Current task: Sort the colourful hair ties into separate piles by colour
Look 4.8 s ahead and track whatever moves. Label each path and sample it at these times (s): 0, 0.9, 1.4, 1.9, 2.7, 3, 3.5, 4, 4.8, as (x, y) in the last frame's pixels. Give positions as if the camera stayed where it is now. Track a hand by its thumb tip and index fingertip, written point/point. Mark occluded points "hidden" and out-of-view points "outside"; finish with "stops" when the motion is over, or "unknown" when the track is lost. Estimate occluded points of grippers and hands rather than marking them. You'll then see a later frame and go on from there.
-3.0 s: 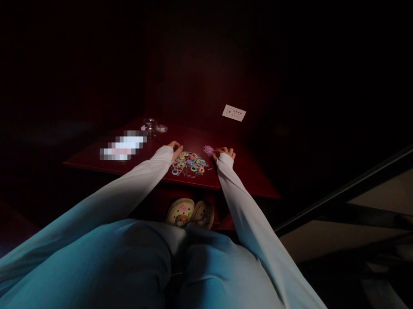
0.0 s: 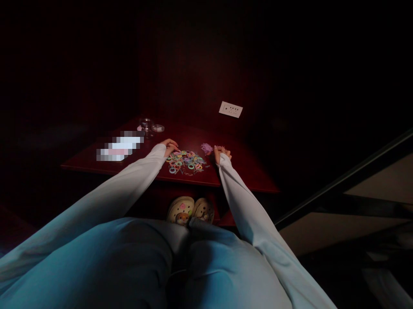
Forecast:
left hand: (174, 147)/(176, 146) (176, 132)/(178, 147) (173, 131)/(176, 143) unknown
right hand: (214, 146)/(210, 152) (203, 142)/(193, 146) (188, 150)/(183, 153) (202, 142)/(192, 152) (190, 150)/(185, 155) stops

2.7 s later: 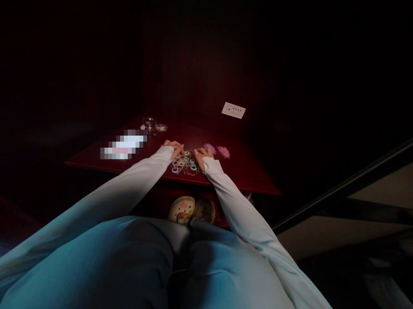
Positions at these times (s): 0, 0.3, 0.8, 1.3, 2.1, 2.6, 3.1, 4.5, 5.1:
left hand: (182, 145)/(182, 155) (184, 145)/(181, 154) (181, 144)/(183, 153) (181, 147)/(182, 154) (182, 152)/(182, 153) (182, 154)/(182, 153) (184, 154)/(184, 153) (190, 150)/(185, 153) (189, 150)/(184, 151)
right hand: (193, 150)/(188, 155) (191, 152)/(187, 155) (194, 151)/(187, 154) (192, 152)/(187, 155) (192, 152)/(186, 154) (191, 152)/(185, 154) (192, 152)/(185, 154) (186, 157)/(187, 156) (187, 152)/(188, 154)

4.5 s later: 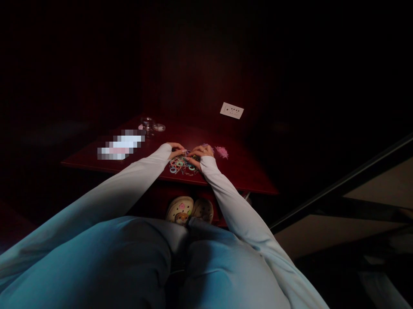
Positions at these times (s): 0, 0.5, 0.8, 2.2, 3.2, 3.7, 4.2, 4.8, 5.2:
purple hair tie: (187, 154) (187, 152) (214, 151) hidden hidden hidden hidden hidden hidden
left hand: (189, 150)/(183, 153) (187, 149)/(182, 151) (187, 147)/(182, 150) (181, 146)/(181, 149) (173, 135)/(171, 149) (170, 133)/(170, 148) (171, 135)/(171, 150) (176, 139)/(174, 150) (188, 153)/(189, 158)
right hand: (184, 157)/(186, 156) (186, 152)/(186, 154) (216, 147)/(213, 149) unknown

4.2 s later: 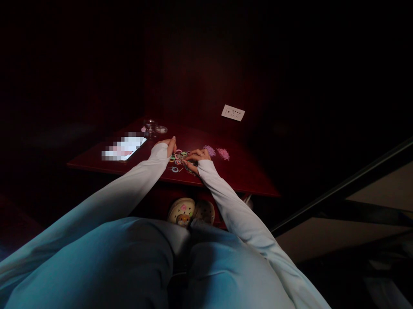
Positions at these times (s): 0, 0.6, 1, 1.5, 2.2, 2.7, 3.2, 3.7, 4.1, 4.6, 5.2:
left hand: (174, 137)/(174, 152) (178, 141)/(176, 152) (190, 155)/(191, 160) (191, 159)/(189, 158) (185, 159)/(187, 157) (185, 160)/(187, 165) stops
right hand: (182, 162)/(182, 160) (204, 150)/(199, 152) (205, 152)/(199, 157) (199, 151)/(194, 154) (194, 155)/(190, 164) unknown

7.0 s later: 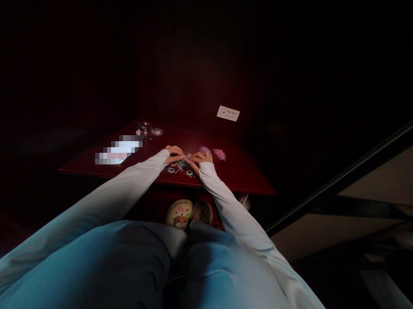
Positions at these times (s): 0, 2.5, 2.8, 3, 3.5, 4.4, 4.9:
left hand: (184, 157)/(183, 158) (182, 153)/(179, 158) (184, 158)/(188, 151) (185, 158)/(186, 160) (181, 155)/(180, 159) (187, 168)/(187, 165) (184, 158)/(182, 159)
right hand: (186, 160)/(184, 162) (193, 151)/(188, 157) (199, 148)/(191, 154) unknown

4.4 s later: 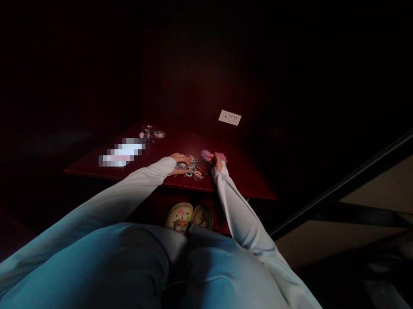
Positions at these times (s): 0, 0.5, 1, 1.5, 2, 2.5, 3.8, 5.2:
pink hair tie: (198, 174) (198, 174) (198, 165) (186, 156) (190, 157) (199, 159) (205, 156) hidden
left hand: (188, 171)/(189, 168) (185, 161)/(184, 162) (179, 153)/(179, 153) (182, 154)/(182, 154) (183, 154)/(186, 153) (182, 152)/(182, 161) (172, 142)/(176, 156) (170, 152)/(173, 154)
right hand: (217, 149)/(204, 157) (210, 157)/(208, 172) (199, 155)/(195, 167) (187, 155)/(187, 154) (196, 146)/(187, 152) (203, 156)/(197, 159) (201, 155)/(199, 157) unknown

